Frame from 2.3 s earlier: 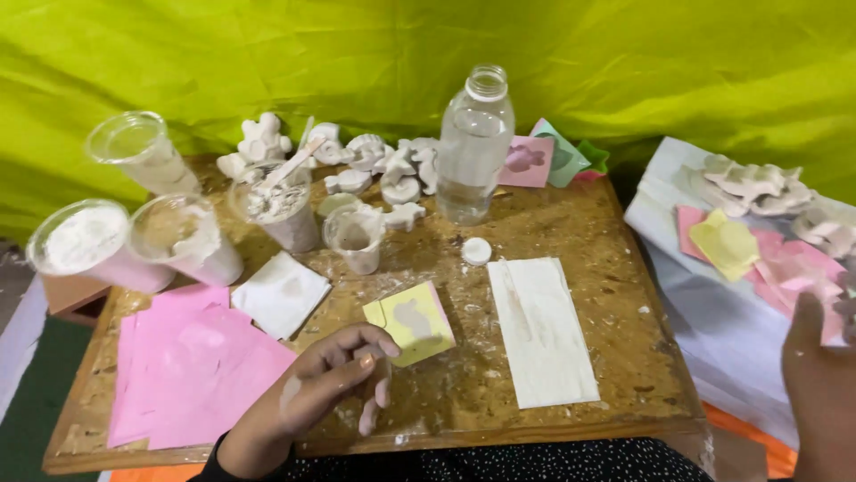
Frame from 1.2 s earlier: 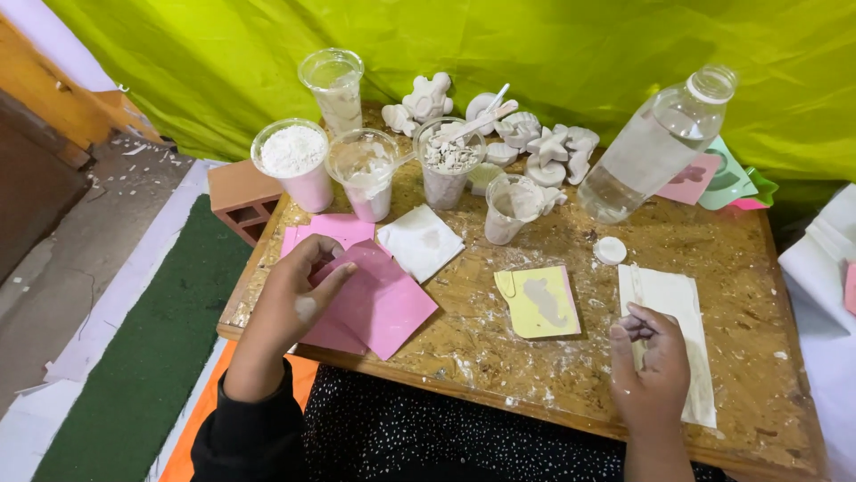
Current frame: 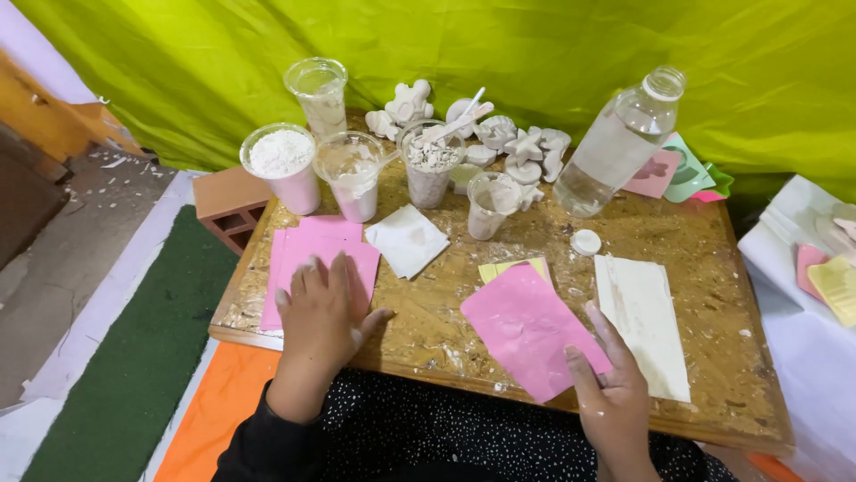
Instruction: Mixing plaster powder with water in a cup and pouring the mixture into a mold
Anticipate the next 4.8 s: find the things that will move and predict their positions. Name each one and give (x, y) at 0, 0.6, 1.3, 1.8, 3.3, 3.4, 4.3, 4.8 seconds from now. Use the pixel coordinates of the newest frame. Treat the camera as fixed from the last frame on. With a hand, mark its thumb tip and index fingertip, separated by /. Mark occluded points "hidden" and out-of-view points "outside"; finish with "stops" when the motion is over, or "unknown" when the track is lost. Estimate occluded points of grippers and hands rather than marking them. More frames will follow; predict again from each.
pink paper sheet: (532, 329) (370, 280) (607, 303) (638, 340) (564, 392) (631, 299) (602, 311) (522, 389)
pink paper sheet: (328, 261) (263, 251) hidden hidden hidden hidden hidden hidden
yellow silicone mold with plaster: (514, 270) (514, 270) (514, 270) (531, 290) stops
left hand: (392, 307)/(345, 254) (225, 271)/(233, 272) (467, 282)/(478, 276) (496, 259)/(488, 251) (487, 283)/(508, 268) stops
right hand: (566, 352)/(583, 308) (400, 326)/(419, 272) (609, 318)/(602, 321) (628, 358)/(627, 314) (577, 389)/(548, 362) (629, 350)/(624, 310) (614, 362)/(611, 328) (558, 393)/(534, 371)

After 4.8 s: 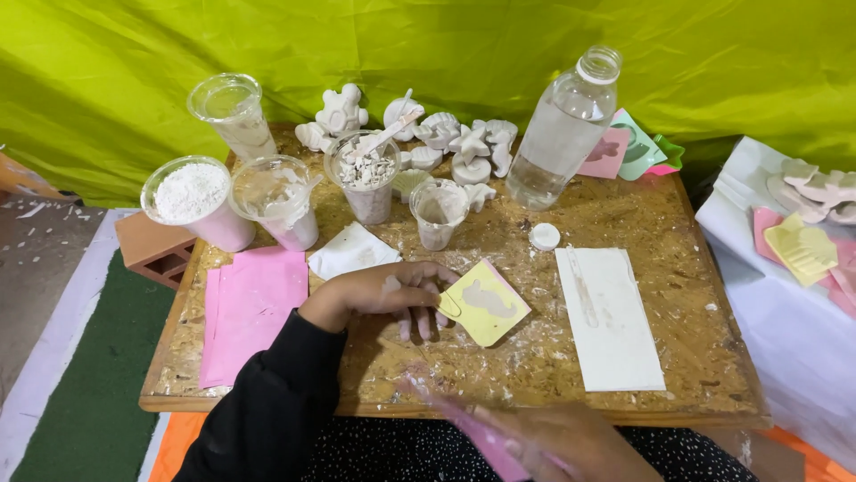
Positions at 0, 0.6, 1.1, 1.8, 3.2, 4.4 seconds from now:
pink paper sheet: (479, 431) (524, 415) (586, 331) outside (516, 375) (451, 462)
right hand: (522, 421)/(498, 395) (577, 434)/(552, 392) (607, 360)/(593, 322) (527, 450)/(489, 422) (562, 388)/(544, 345) (522, 439)/(488, 397)

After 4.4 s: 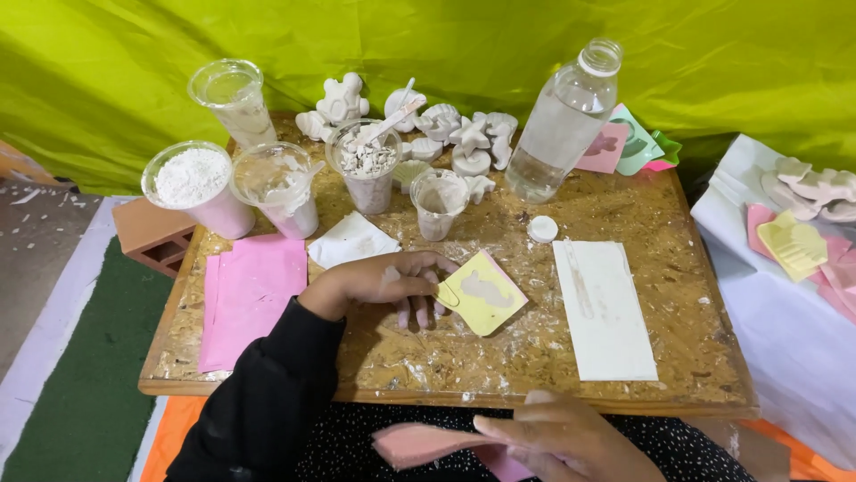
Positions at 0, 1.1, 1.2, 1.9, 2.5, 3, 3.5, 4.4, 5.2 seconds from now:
pink paper sheet: (452, 446) (594, 292) (508, 346) (586, 321) (502, 375) (447, 465) (510, 385) (582, 330) (538, 338)
right hand: (522, 424)/(490, 383) (596, 344)/(595, 308) (556, 389)/(544, 348) (592, 346)/(590, 307) (557, 403)/(536, 360) (531, 435)/(505, 390) (565, 388)/(543, 350) (590, 348)/(586, 314) (578, 368)/(561, 337)

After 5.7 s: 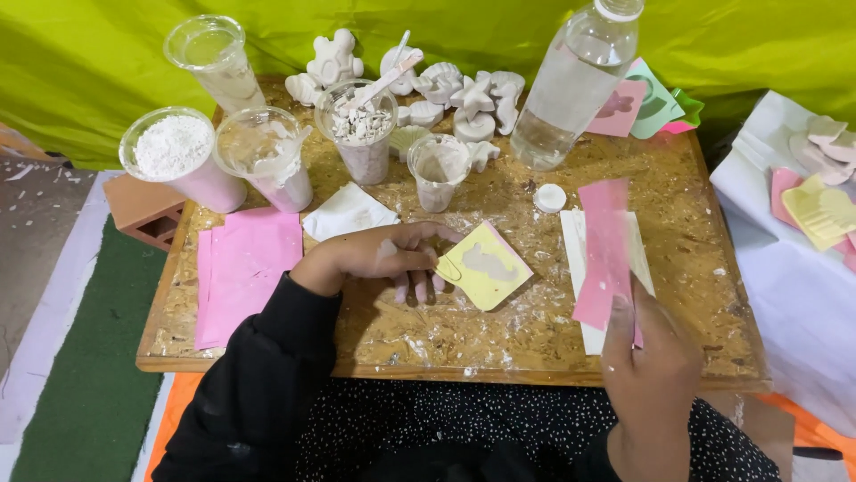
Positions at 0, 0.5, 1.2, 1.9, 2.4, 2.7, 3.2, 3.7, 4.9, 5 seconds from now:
pink paper sheet: (605, 257) (525, 311) (617, 253) (554, 291) (585, 264) (528, 360) (559, 294) (589, 269) (572, 275) (479, 390)
right hand: (609, 309)/(605, 280) (576, 361)/(563, 327) (615, 314)/(613, 303) (584, 334)/(572, 301) (594, 327)/(598, 313) (599, 366)/(571, 348) (588, 332)/(578, 297) (605, 331)/(601, 326) (586, 341)/(579, 321) (552, 400)/(525, 388)

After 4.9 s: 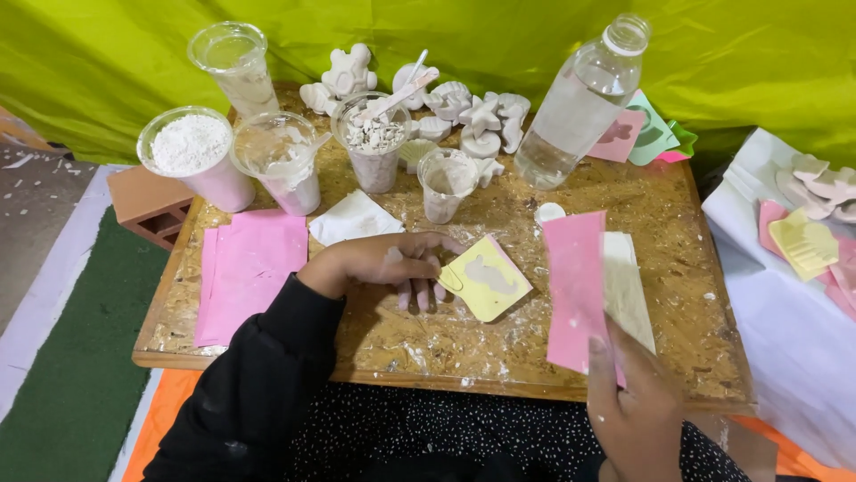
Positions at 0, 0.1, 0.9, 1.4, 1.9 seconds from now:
pink paper sheet: (578, 289) (485, 398) (435, 447) (475, 441) (562, 288)
right hand: (589, 353)/(583, 334) (557, 410)/(530, 397) (528, 429)/(518, 443) (567, 431)/(532, 388) (574, 349)/(570, 316)

